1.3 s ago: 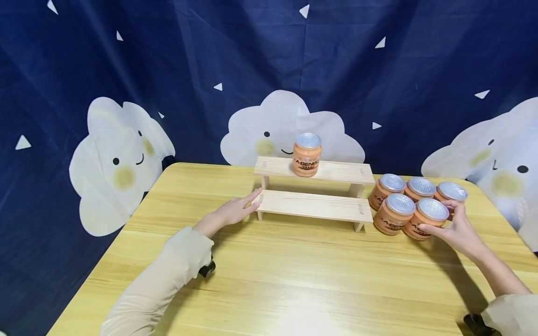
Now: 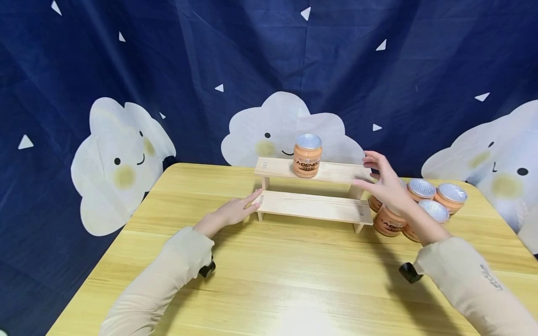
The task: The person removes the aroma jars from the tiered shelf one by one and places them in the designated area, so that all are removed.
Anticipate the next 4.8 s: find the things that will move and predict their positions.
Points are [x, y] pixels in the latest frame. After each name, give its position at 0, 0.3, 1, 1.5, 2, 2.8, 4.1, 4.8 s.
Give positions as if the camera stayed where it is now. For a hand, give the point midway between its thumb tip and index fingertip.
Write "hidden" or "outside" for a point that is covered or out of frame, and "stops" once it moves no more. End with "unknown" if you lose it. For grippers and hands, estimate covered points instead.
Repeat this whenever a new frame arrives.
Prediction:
orange aroma jar with silver lid: [308, 157] [308, 157] [308, 157] [321, 159] [350, 163] [409, 172] [473, 216] [459, 227]
right hand: [359, 166] [332, 157] [310, 146] [323, 150] [355, 156] [418, 163] [485, 209] [469, 223]

